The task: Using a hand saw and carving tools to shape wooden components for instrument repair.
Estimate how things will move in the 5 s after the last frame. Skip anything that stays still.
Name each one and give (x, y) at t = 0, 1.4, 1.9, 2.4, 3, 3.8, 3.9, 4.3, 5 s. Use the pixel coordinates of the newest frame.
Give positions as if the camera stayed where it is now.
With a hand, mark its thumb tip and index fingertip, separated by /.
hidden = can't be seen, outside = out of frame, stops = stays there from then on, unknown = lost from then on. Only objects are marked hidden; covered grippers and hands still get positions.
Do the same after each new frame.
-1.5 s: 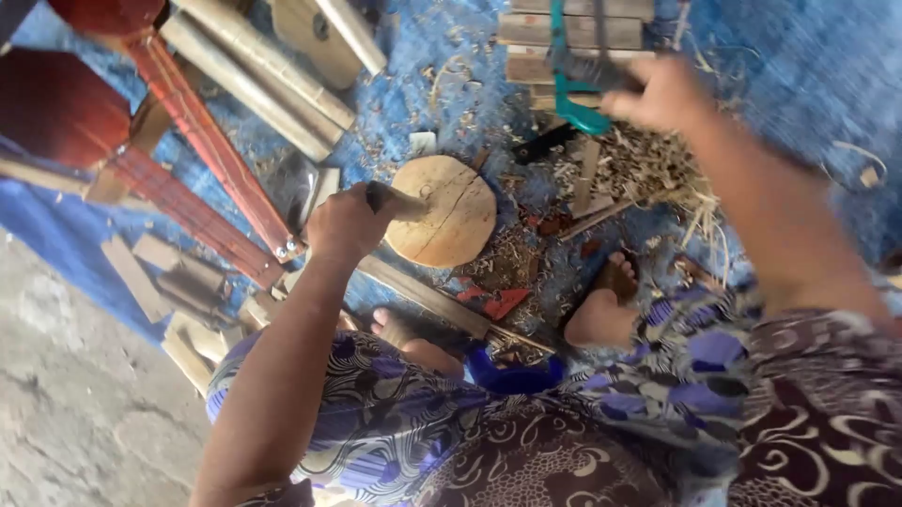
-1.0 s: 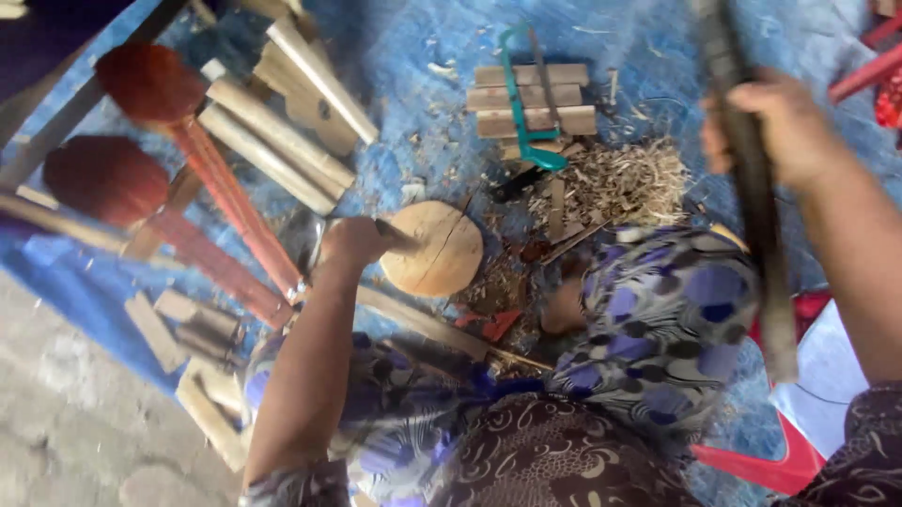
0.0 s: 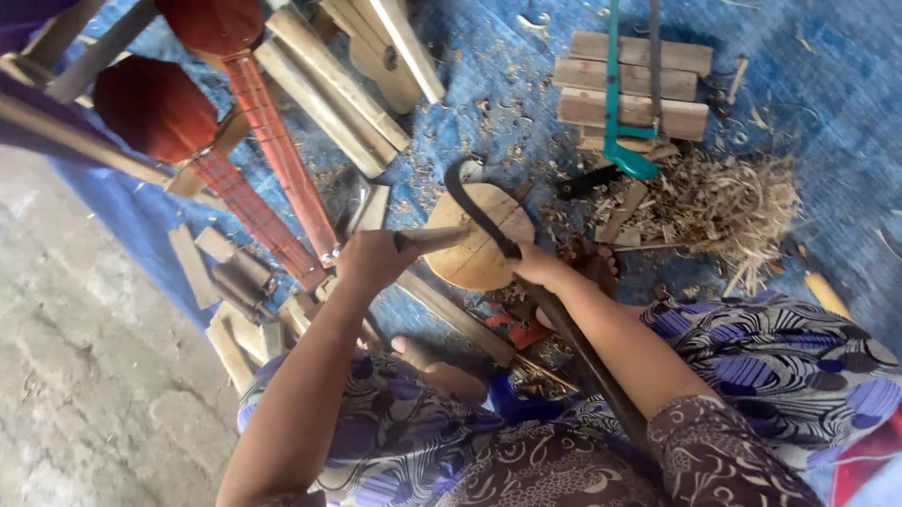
long-handled hooked knife: (543, 296) (554, 313) (554, 313) (554, 313) (520, 321) (520, 331) (507, 330) (505, 322) (509, 313)
pale wooden slat workpiece: (417, 241) (431, 240) (436, 239) (423, 232) (412, 237) (409, 240) (410, 237) stops
left hand: (416, 253)/(393, 253) (422, 258)/(406, 256) (431, 255)/(413, 246) (409, 239)/(391, 248) (402, 253)/(383, 255) stops
right hand: (494, 267)/(511, 248) outside unknown

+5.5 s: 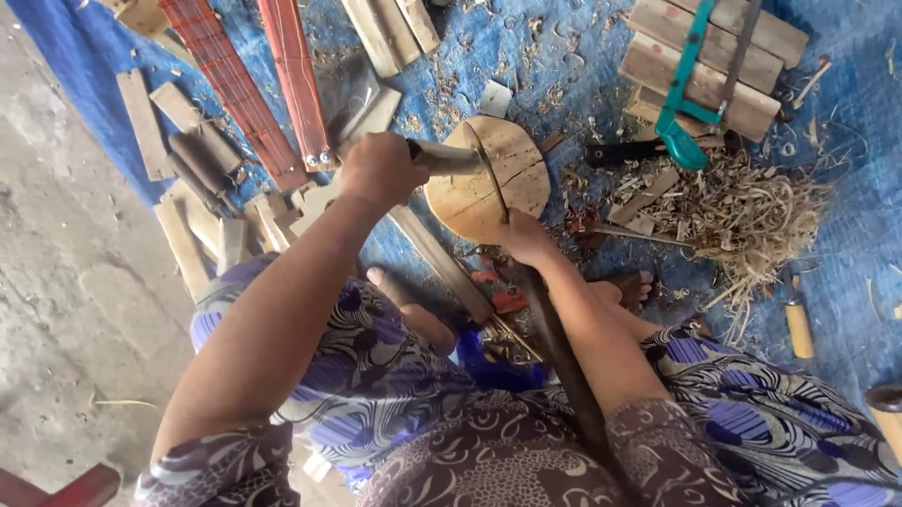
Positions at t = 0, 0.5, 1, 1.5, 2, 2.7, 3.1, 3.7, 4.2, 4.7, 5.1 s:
long-handled hooked knife: (530, 279) (532, 283) (508, 276) (513, 286) (526, 280) (504, 283) (525, 281) (496, 285) (490, 295) (507, 289) (500, 291)
left hand: (413, 171)/(398, 173) (415, 174)/(401, 175) (419, 161)/(404, 169) (416, 169)/(397, 170) (405, 163)/(387, 151) (391, 162)/(391, 159) (407, 161)/(398, 144) (423, 168)/(390, 163) (400, 183)/(379, 182) (406, 183)/(382, 185) (410, 173)/(392, 171)
right hand: (494, 223)/(497, 229) (499, 226)/(501, 225) (476, 231)/(470, 238) (475, 240)/(474, 239) (492, 229)/(495, 237) (476, 246)/(471, 254) (490, 234)/(485, 239) (472, 239)/(464, 245) (462, 249)/(455, 251) (470, 241)/(472, 245) (467, 250)/(465, 252)

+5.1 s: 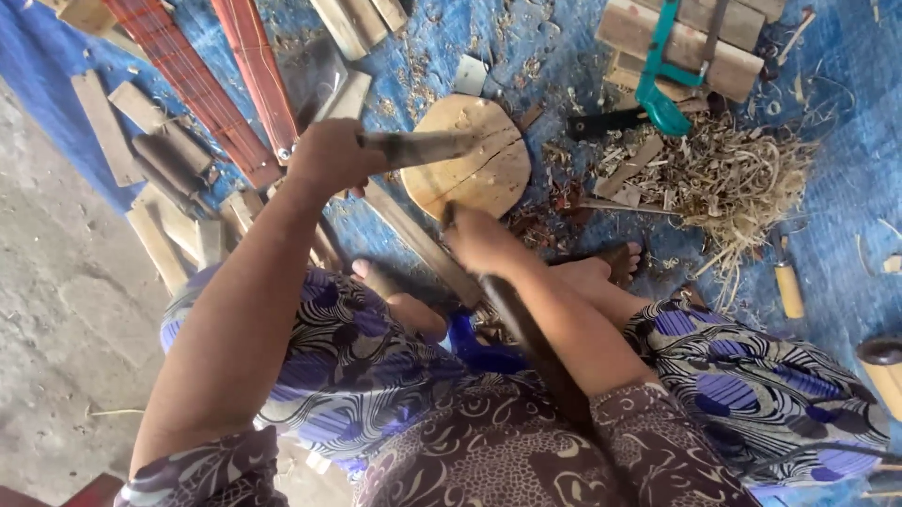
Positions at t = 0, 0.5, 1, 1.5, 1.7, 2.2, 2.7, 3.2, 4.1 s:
long-handled hooked knife: (486, 275) (497, 275) (574, 237) (496, 258) (475, 262) (554, 238) (577, 243) (492, 264) (528, 254)
pale wooden slat workpiece: (402, 148) (403, 164) (417, 132) (422, 102) (416, 118) (406, 123) (422, 136) (433, 142) (410, 125)
left hand: (383, 162)/(365, 161) (379, 188)/(369, 177) (359, 168)/(361, 146) (379, 154)/(376, 126) (377, 158)/(375, 147) (356, 169)/(361, 143) (357, 179)/(360, 148) (375, 171)/(377, 141) (353, 180)/(355, 140)
right hand: (449, 236)/(448, 238) (457, 232)/(458, 229) (539, 176)/(545, 182) (462, 234)/(465, 208) (441, 247)/(449, 222) (501, 203)/(497, 189) (537, 187)/(526, 170) (463, 223)/(464, 223) (494, 210)/(494, 198)

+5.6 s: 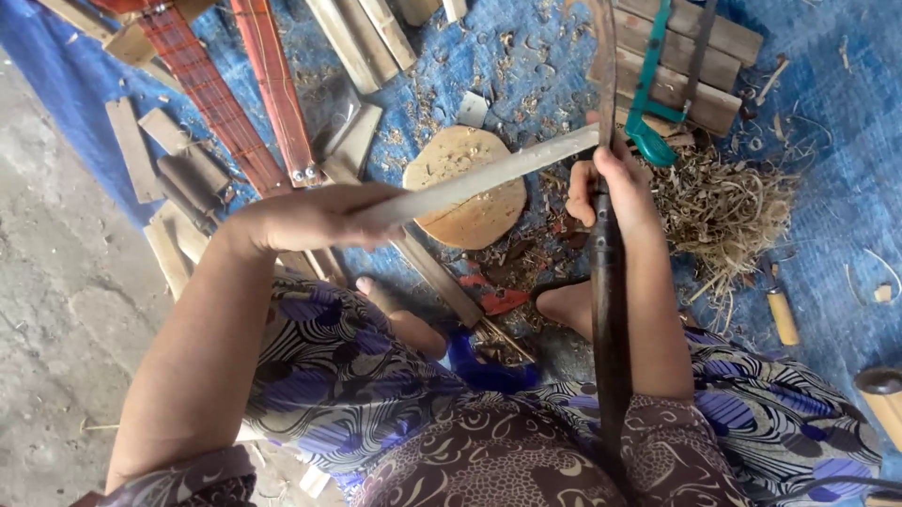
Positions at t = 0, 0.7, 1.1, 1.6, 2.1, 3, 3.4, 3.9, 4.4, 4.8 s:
long-handled hooked knife: (606, 232) (562, 242) (505, 267) (521, 262) (502, 276) (528, 275) (507, 270) (487, 278) (559, 264) (546, 259)
pale wooden slat workpiece: (465, 184) (418, 178) (410, 159) (416, 159) (415, 159) (406, 165) (401, 162) (420, 164) (382, 138) (345, 107)
left hand: (403, 226)/(410, 205) (347, 233)/(383, 179) (363, 217)/(375, 165) (365, 210)/(381, 160) (366, 212)/(379, 163) (348, 220)/(367, 169) (360, 210)/(369, 166) (380, 205)/(384, 179) (355, 204)/(350, 164) (379, 136)/(355, 101)
right hand: (604, 150)/(581, 121) (523, 205)/(535, 139) (470, 256)/(466, 184) (481, 233)/(479, 166) (465, 245)/(468, 177) (500, 228)/(503, 163) (476, 243)/(475, 171) (458, 255)/(448, 187) (529, 208)/(531, 165) (522, 222)/(504, 171)

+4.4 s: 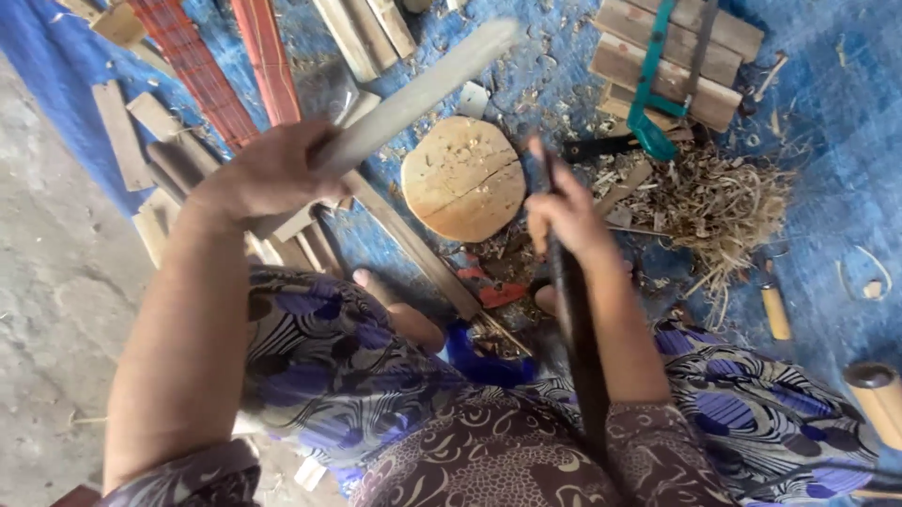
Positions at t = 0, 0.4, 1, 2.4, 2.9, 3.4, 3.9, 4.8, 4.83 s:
long-handled hooked knife: (561, 253) (550, 246) (539, 252) (492, 281) (494, 279) (543, 281) (592, 277) (596, 264) (596, 264)
pale wooden slat workpiece: (383, 124) (351, 88) (357, 96) (405, 155) (404, 154) (335, 119) (225, 262) (251, 205) (251, 205)
small slatted wooden stool: (674, 56) (674, 56) (674, 56) (674, 56) (674, 56) (674, 56) (674, 56) (634, 45) (627, 47)
teal hacksaw: (672, 54) (672, 54) (672, 54) (672, 54) (672, 54) (672, 54) (672, 54) (636, 12) (630, 14)
left hand: (356, 190)/(350, 150) (382, 120)/(356, 85) (340, 80)/(358, 72) (374, 160)/(364, 137) (373, 169)/(367, 142) (277, 153)/(266, 124) (165, 244)/(180, 233) (339, 351)/(330, 286) (336, 348)/(333, 286)
right hand: (531, 197)/(533, 154) (524, 210)/(506, 159) (513, 206)/(499, 170) (461, 218)/(464, 210) (473, 232)/(477, 230) (526, 209)/(535, 202) (560, 237)/(586, 229) (590, 92)/(609, 47) (581, 95)/(602, 48)

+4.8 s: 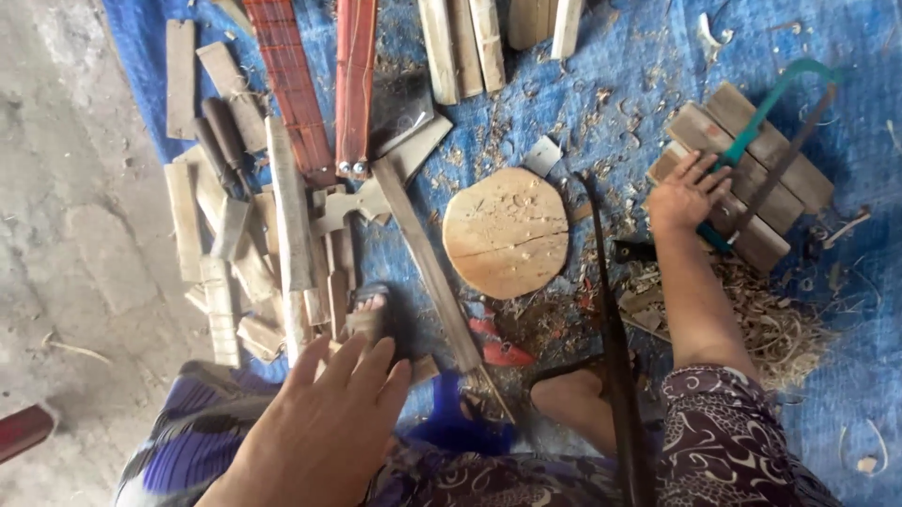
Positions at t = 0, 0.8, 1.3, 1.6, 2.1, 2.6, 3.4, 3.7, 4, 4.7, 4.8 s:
long-handled hooked knife: (613, 338) (613, 338) (529, 337) (511, 342) (429, 295) (430, 288) (510, 308) (623, 309) (674, 334) (622, 329) (600, 321)
round wooden chopping block: (506, 232) (506, 232) (506, 232) (506, 232) (506, 232) (506, 232) (508, 210) (500, 223) (506, 225) (411, 190) (370, 195)
small slatted wooden stool: (741, 176) (643, 177) (643, 170) (643, 170) (643, 170) (643, 170) (643, 170) (643, 170) (643, 170) (544, 180) (509, 182)
teal hacksaw: (768, 155) (640, 175) (640, 165) (640, 165) (640, 165) (640, 165) (640, 165) (640, 165) (640, 165) (539, 175) (493, 174)
small pale rectangular plate: (543, 155) (543, 155) (543, 155) (543, 155) (546, 146) (565, 109) (622, 174) (622, 174) (622, 174) (500, 205) (455, 213)
left hand: (379, 429)/(395, 361) (423, 404)/(419, 371) (389, 239)/(392, 218) (467, 245)/(470, 248) (398, 208)/(407, 218) (394, 206)/(405, 214) (444, 201)/(435, 200) (469, 216)/(443, 214) (480, 205)/(453, 203) (380, 170)/(362, 162) (347, 166)/(322, 155)
right hand: (660, 187)/(699, 151) (568, 250)/(586, 227) (502, 294)/(507, 285) (476, 316)/(478, 290) (506, 162)/(525, 158) (522, 172)/(545, 137) (488, 268)/(500, 253) (647, 243)/(662, 231) (718, 239)/(750, 230) (617, 256)/(637, 225) (592, 263)/(607, 232)

